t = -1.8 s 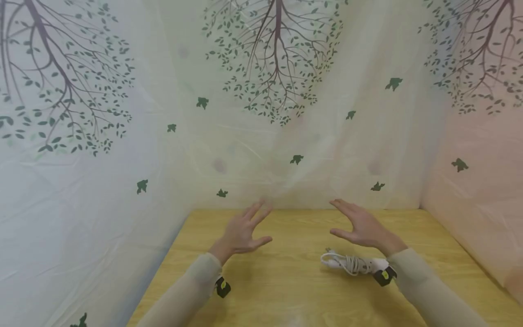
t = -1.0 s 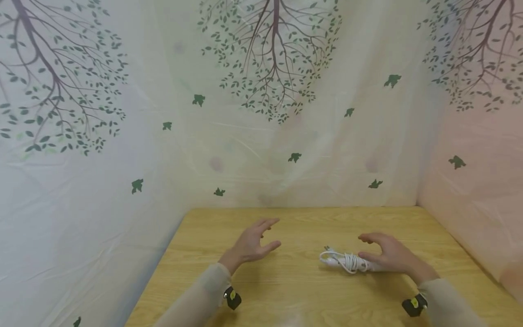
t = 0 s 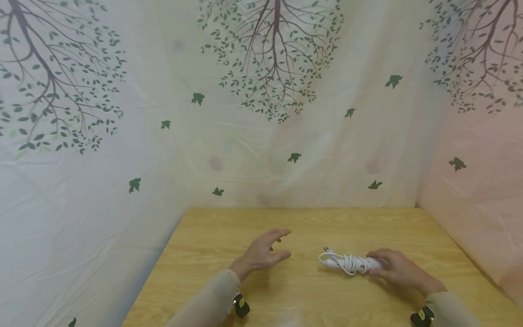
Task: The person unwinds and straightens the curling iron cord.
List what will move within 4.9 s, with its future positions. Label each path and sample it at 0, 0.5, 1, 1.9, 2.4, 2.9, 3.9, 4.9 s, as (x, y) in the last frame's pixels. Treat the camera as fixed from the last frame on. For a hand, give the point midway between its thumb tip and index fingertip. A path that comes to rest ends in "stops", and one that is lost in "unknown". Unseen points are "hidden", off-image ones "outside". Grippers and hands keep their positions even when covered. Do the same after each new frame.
white curling iron with cord: (360, 264) (359, 265) (360, 265) (342, 261) (337, 263) (329, 264) (316, 252) (305, 240)
left hand: (292, 242) (295, 246) (297, 250) (297, 252) (299, 255) (300, 258) (288, 248) (275, 234)
right hand: (368, 264) (371, 266) (371, 267) (355, 263) (348, 265) (342, 265) (329, 253) (319, 241)

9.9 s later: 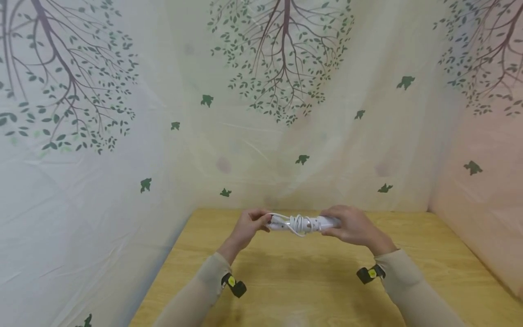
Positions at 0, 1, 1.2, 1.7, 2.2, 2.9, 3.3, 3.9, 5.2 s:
left hand: (274, 216) (271, 218) (272, 218) (273, 217) (273, 220) (274, 226) (277, 227) (277, 231) (268, 232)

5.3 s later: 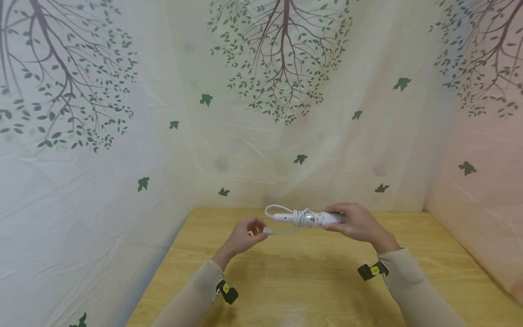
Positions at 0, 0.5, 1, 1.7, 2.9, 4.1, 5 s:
white curling iron with cord: (311, 219) (309, 223) (305, 233) (301, 242) (306, 241) (321, 226) (321, 219)
left hand: (267, 232) (260, 229) (253, 225) (249, 216) (248, 211) (249, 233) (247, 244)
right hand: (324, 221) (322, 225) (318, 234) (314, 242) (318, 242) (332, 229) (335, 222)

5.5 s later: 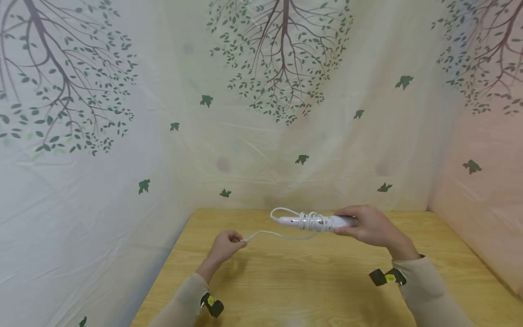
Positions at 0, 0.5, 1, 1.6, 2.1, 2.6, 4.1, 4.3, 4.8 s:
white curling iron with cord: (320, 222) (316, 229) (318, 235) (322, 241) (326, 240) (331, 228) (332, 213) (331, 214) (329, 218)
left hand: (245, 242) (239, 233) (228, 213) (224, 206) (224, 208) (224, 219) (235, 257) stops
right hand: (333, 225) (330, 231) (331, 236) (336, 240) (339, 241) (343, 230) (346, 219) (346, 219) (344, 223)

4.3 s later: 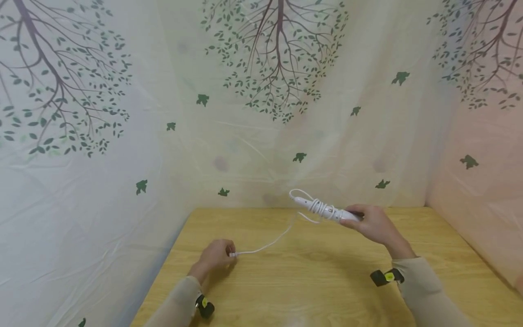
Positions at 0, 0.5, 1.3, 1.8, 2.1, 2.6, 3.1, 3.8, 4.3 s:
white curling iron with cord: (328, 212) (326, 215) (325, 217) (325, 218) (324, 218) (320, 218) stops
left hand: (236, 257) (237, 255) (241, 262) (243, 265) (244, 266) (259, 243) (291, 230) (305, 230) (302, 232)
right hand: (342, 216) (341, 220) (339, 222) (338, 222) (337, 222) (333, 221) (329, 221) stops

